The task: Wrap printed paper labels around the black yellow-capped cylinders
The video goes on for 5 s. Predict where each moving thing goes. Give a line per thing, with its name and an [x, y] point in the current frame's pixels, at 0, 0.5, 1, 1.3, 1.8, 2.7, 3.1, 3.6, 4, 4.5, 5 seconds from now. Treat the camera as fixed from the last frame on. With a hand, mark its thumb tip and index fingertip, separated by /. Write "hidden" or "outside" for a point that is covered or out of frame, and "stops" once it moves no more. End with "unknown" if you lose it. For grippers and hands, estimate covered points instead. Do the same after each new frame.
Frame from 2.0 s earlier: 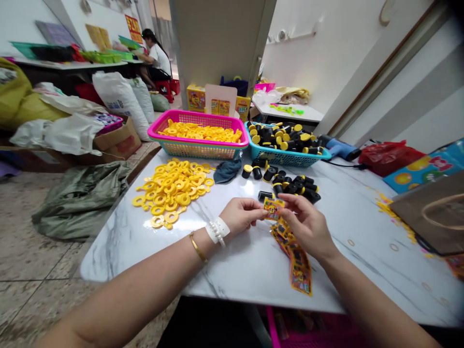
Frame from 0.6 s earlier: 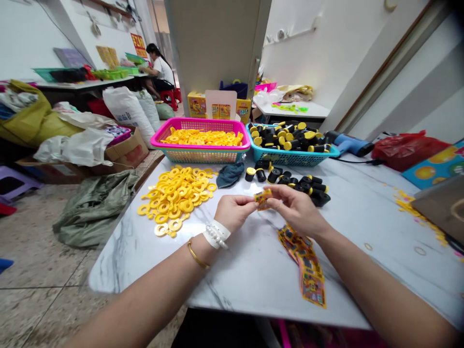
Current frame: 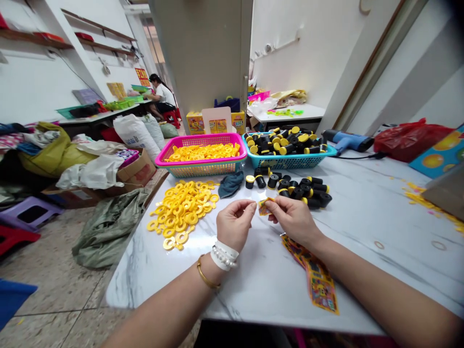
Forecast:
printed paper label: [265, 206] [263, 209] [254, 206] [255, 206] [265, 209] [259, 208] [257, 210] [260, 209] [263, 218] [262, 220] [257, 209]
black yellow-capped cylinder: hidden hidden [270, 202] [271, 206] [272, 209] [262, 207] [259, 210] [263, 212] [265, 221] [264, 222] [260, 210]
left hand: [258, 204]/[257, 207] [261, 206]/[256, 213] [254, 203]/[251, 205] [254, 204]/[253, 205] [260, 204]/[254, 206] [271, 216]/[267, 202] [271, 215]/[266, 206] [265, 208]/[264, 215] [265, 206]/[267, 223] [264, 204]/[268, 225] [269, 211]/[266, 216]
right hand: [266, 202]/[265, 212] [270, 201]/[268, 205] [272, 212]/[261, 197] [271, 215]/[262, 197] [271, 218]/[270, 209] [267, 214]/[265, 204] [265, 212]/[265, 212] [272, 218]/[271, 212] [270, 222]/[264, 213] [271, 224]/[269, 222] [266, 216]/[268, 208]

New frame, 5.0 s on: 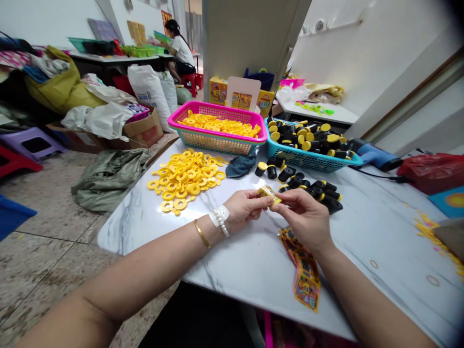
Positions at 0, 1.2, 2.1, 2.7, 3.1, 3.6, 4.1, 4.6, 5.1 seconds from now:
printed paper label: [268, 195] [269, 207] [305, 247] hidden hidden hidden hidden hidden hidden
black yellow-capped cylinder: [270, 197] [272, 207] [309, 248] hidden hidden hidden hidden hidden hidden
pile of printed paper labels: [302, 267] [302, 267] [302, 267] [302, 267] [303, 258] [305, 258] [299, 254] [301, 244] [303, 236]
left hand: [282, 200]/[274, 205] [278, 219]/[276, 207] [281, 198]/[281, 216] [287, 228]/[281, 217] [293, 248]/[292, 240] [295, 251]/[290, 228] [303, 250]/[285, 231] [302, 249]/[301, 229] [304, 223]/[292, 208]
right hand: [275, 204]/[278, 198] [278, 210]/[280, 209] [324, 250]/[315, 244] [346, 311]/[356, 265] [316, 297]/[310, 267] [321, 295]/[341, 253] [300, 262]/[309, 240] [302, 252]/[314, 235] [316, 251]/[322, 223]

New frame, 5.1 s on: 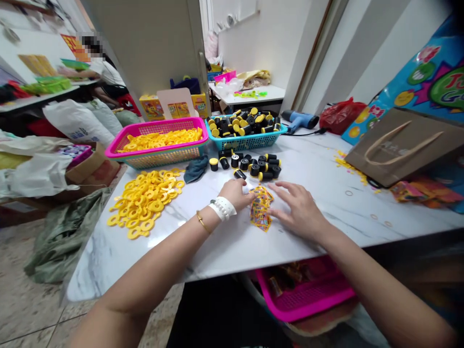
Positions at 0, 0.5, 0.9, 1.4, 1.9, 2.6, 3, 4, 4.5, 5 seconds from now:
black yellow-capped cylinder: [240, 175] [240, 175] [230, 175] [229, 197] stops
printed paper label: hidden hidden hidden [257, 230] [261, 233] [261, 248] [250, 268] [231, 280] [218, 273] [209, 279]
left hand: [255, 196]/[246, 188] [240, 194]/[237, 198] [227, 186]/[225, 186] [237, 203]/[230, 185] [254, 242]/[248, 237] [260, 246]/[254, 243] [235, 283]/[236, 280] [220, 296]/[220, 291] [205, 286]/[205, 280] [205, 290]/[207, 288]
right hand: [268, 212]/[266, 190] [264, 218]/[259, 198] [231, 178]/[231, 174] [258, 212]/[254, 208] [265, 234]/[266, 235] [267, 247]/[265, 243] [252, 265]/[250, 283] [233, 288]/[240, 305] [221, 283]/[225, 296] [214, 283]/[220, 297]

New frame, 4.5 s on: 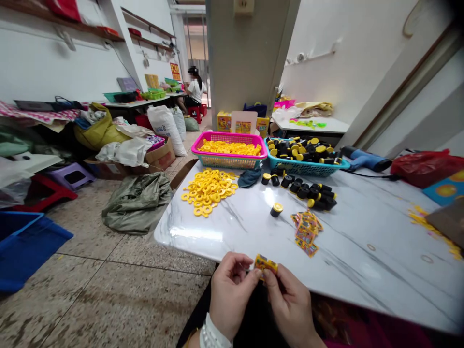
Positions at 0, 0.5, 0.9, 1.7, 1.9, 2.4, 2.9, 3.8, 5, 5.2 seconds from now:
black yellow-capped cylinder: [276, 210] [276, 210] [275, 209] [287, 221] [280, 227] [291, 246] [309, 240] [291, 205] [296, 212] [294, 215]
printed paper label: [265, 265] [259, 265] [255, 227] [276, 219] [271, 224] [290, 245] [309, 237] [289, 200] [293, 208] [292, 209]
left hand: [258, 268]/[255, 265] [260, 270]/[258, 271] [253, 224]/[252, 224] [271, 212]/[267, 212] [280, 228]/[275, 224] [296, 241]/[294, 238] [326, 243]/[323, 236] [292, 195]/[288, 207] [299, 202]/[296, 213] [297, 199]/[293, 215]
right hand: [266, 274]/[267, 288] [264, 270]/[264, 286] [274, 210]/[270, 203] [285, 228]/[290, 217] [282, 235]/[284, 219] [302, 255]/[297, 238] [322, 253]/[323, 234] [300, 209]/[298, 195] [300, 216]/[300, 210] [299, 216]/[297, 211]

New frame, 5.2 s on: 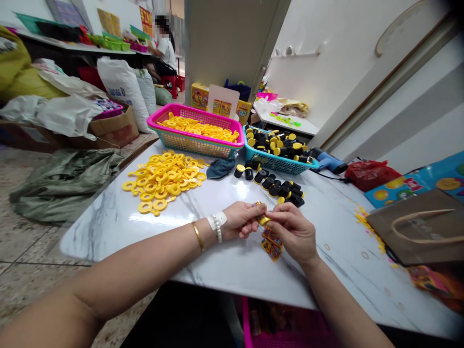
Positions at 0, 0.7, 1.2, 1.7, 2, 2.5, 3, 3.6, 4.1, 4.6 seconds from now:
black yellow-capped cylinder: [263, 217] [263, 216] [270, 229] [274, 235] [278, 246] [281, 313] hidden hidden hidden hidden
printed paper label: [262, 213] [261, 215] [268, 225] [273, 232] [277, 243] [279, 312] hidden hidden hidden hidden
black yellow-capped cylinder: hidden hidden hidden [285, 202] [285, 202] [285, 202] [284, 197] [249, 231] stops
left hand: [269, 201]/[263, 218] [272, 205]/[261, 215] [281, 219]/[271, 228] [286, 225]/[270, 236] [291, 245]/[278, 250] [271, 215]/[265, 221] [262, 212]/[258, 218] [250, 202]/[252, 203] [265, 204]/[262, 207] [269, 201]/[259, 207]
right hand: [268, 221]/[268, 216] [268, 220]/[268, 218] [275, 233]/[276, 224] [275, 251]/[283, 236] [280, 254]/[285, 237] [303, 336]/[289, 321] [286, 202]/[286, 198] [256, 239]/[255, 228] [276, 239]/[272, 232] [271, 206]/[268, 195]

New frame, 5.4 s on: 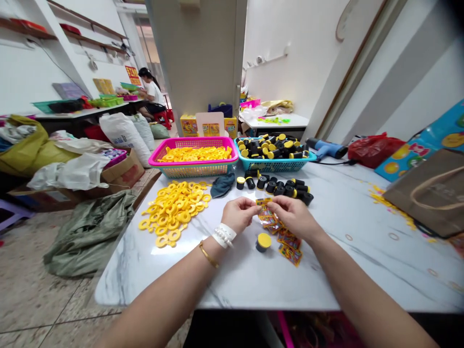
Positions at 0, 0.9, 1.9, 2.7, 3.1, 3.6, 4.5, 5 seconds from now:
black yellow-capped cylinder: [263, 243] [263, 243] [269, 207] [270, 209] [270, 209] [270, 212] [269, 209] [277, 208]
left hand: [264, 205]/[256, 208] [268, 207]/[266, 205] [255, 202]/[254, 201] stops
right hand: [268, 202]/[268, 205] [268, 203]/[270, 217] [269, 211]/[265, 194] [271, 213]/[263, 200] [272, 213]/[264, 200] [272, 216]/[263, 202] [272, 215]/[268, 206] [276, 212]/[272, 205]

